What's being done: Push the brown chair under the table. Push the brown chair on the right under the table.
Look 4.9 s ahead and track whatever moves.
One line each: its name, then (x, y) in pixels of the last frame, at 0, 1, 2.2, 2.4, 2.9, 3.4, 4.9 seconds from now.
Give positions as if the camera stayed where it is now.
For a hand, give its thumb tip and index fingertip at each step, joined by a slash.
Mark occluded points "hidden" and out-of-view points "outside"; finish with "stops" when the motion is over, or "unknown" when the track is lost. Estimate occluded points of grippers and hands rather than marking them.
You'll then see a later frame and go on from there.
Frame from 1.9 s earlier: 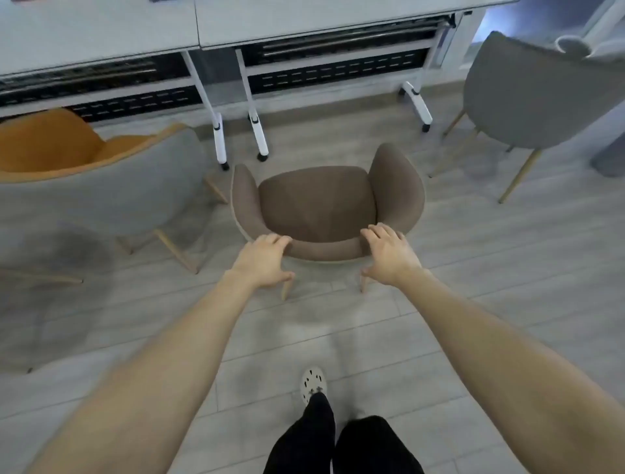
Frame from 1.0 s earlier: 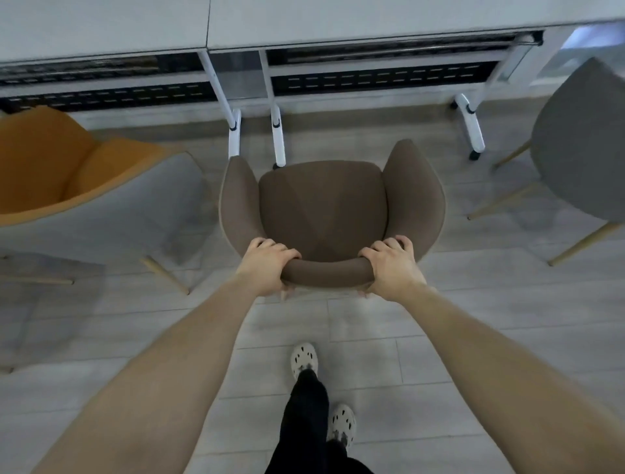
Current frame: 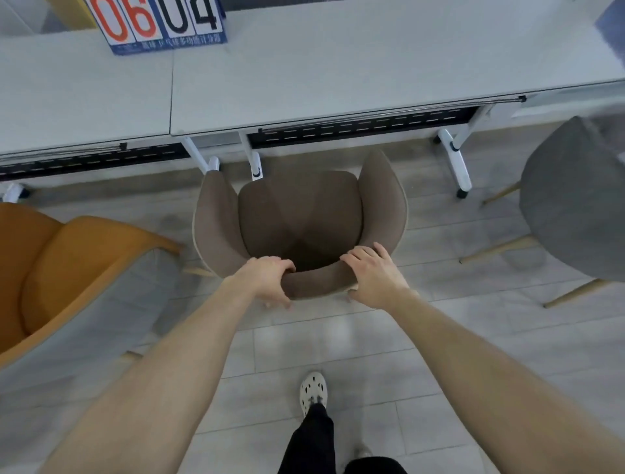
brown armchair with grey back: (578, 200) (578, 200) (550, 244) (539, 248) (519, 222) (501, 200) (498, 178)
left hand: (293, 306)/(295, 273) outside outside outside (610, 294)/(595, 264) (575, 252)/(562, 225) (567, 218)/(553, 195)
right hand: (348, 294)/(343, 258) outside outside outside outside outside outside/(620, 193)

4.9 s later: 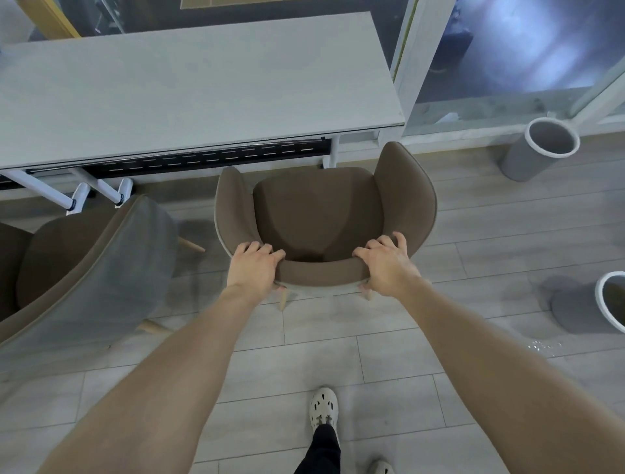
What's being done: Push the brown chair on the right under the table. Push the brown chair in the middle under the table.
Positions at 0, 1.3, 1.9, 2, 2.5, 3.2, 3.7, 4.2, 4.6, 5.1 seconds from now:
brown armchair with grey back: (78, 279) (78, 279) (55, 282) (63, 278) (83, 275) (99, 257) (112, 251) (111, 221) (101, 222) (108, 224)
brown armchair with grey back: (322, 220) (348, 198) stops
left hand: (286, 287)/(280, 259) (108, 342)/(109, 314) outside outside outside outside outside outside outside outside
right hand: (360, 286)/(358, 258) (233, 307)/(244, 282) outside/(17, 335) outside/(1, 325) outside/(19, 329) (5, 342)/(50, 300) (18, 333)/(58, 293) (29, 278)/(66, 244) outside/(33, 251) outside

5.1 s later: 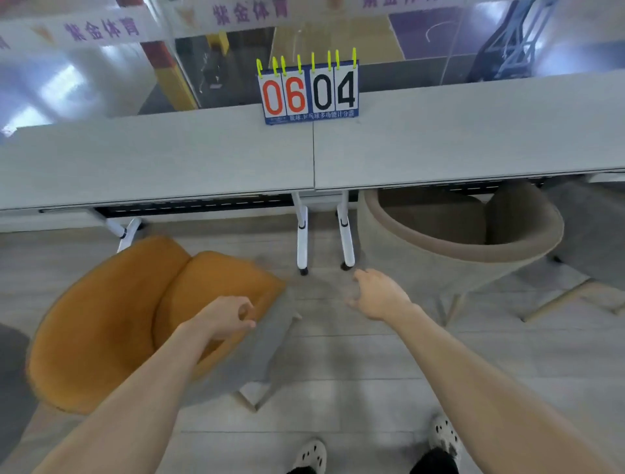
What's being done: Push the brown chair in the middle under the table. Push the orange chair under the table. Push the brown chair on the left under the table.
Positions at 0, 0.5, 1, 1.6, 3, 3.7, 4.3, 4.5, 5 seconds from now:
orange armchair with grey back: (156, 318) (156, 318) (174, 323) (212, 309) (229, 256) stops
brown armchair with grey back: (12, 381) (12, 381) (12, 381) (12, 381) (12, 381) outside outside outside (13, 286)
left hand: (255, 322)/(251, 309) (88, 378)/(90, 375) (31, 409)/(56, 348) (127, 386)/(152, 351) outside outside outside outside outside
right hand: (346, 300)/(358, 283) (209, 391)/(229, 367) (85, 442)/(127, 380) (183, 388)/(195, 362) outside/(26, 340) outside outside outside outside

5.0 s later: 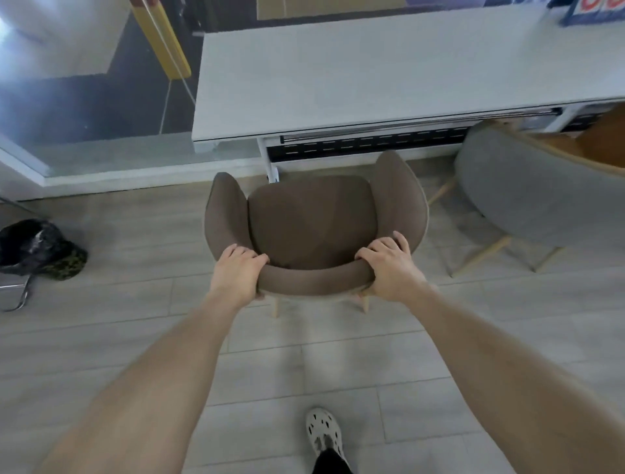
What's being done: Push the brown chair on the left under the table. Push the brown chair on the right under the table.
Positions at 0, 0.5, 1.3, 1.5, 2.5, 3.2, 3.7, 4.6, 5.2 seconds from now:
brown armchair with grey back: (315, 228) (306, 198) (498, 172) (498, 172) hidden hidden hidden hidden hidden
left hand: (261, 304)/(263, 269) (288, 280)/(287, 250) outside outside outside outside outside outside outside
right hand: (355, 295)/(359, 261) (369, 285)/(380, 254) outside outside outside outside outside outside outside

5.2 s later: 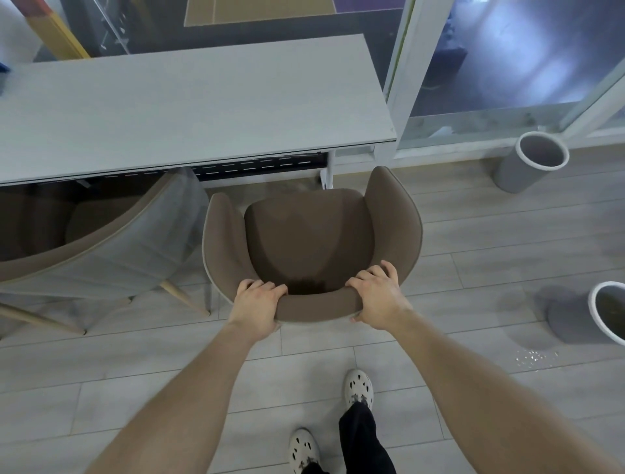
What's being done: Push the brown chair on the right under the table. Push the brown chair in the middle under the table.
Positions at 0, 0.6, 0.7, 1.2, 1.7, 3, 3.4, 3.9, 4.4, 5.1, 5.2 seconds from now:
brown armchair with grey back: (98, 235) (98, 235) (98, 235) (83, 235) (95, 236) (73, 297) (56, 304) (49, 302) (49, 299) (20, 303) (25, 305)
brown armchair with grey back: (312, 247) (336, 248) stops
left hand: (277, 321)/(283, 300) (201, 324)/(197, 287) (153, 324)/(149, 291) outside outside outside outside outside outside (16, 387)/(42, 332) (66, 372)/(69, 317)
right hand: (347, 320)/(347, 286) (255, 301)/(271, 282) (216, 298)/(229, 281) (58, 295)/(70, 249) (55, 291)/(68, 259) (14, 395)/(42, 348) outside/(16, 359) outside/(11, 359) outside/(21, 354) (107, 352)/(128, 320) (143, 340)/(161, 306)

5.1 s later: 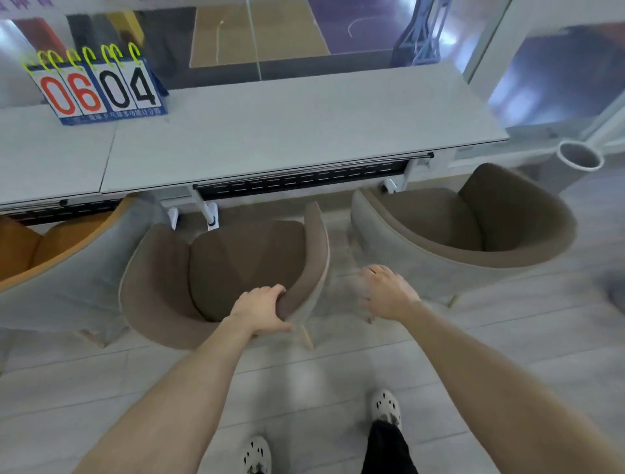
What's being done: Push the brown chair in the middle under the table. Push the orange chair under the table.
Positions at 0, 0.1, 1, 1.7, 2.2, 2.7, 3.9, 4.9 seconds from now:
brown armchair with grey back: (234, 277) (233, 280) (238, 276) (253, 274) stops
brown armchair with grey back: (459, 230) (459, 230) (459, 233) (426, 227) (426, 227) (426, 227) (426, 227) hidden
orange armchair with grey back: (63, 262) (63, 262) (63, 262) (63, 262) (63, 262) (63, 262) (38, 284) (15, 314)
left hand: (298, 328)/(284, 292) (318, 320)/(297, 281) (306, 294)/(311, 257) (292, 303)/(283, 287) (90, 342)/(91, 329) outside outside outside
right hand: (360, 298)/(363, 275) (382, 290)/(384, 264) (418, 275)/(406, 237) (372, 276)/(368, 261) (179, 305)/(182, 283) (36, 308)/(51, 282) outside outside

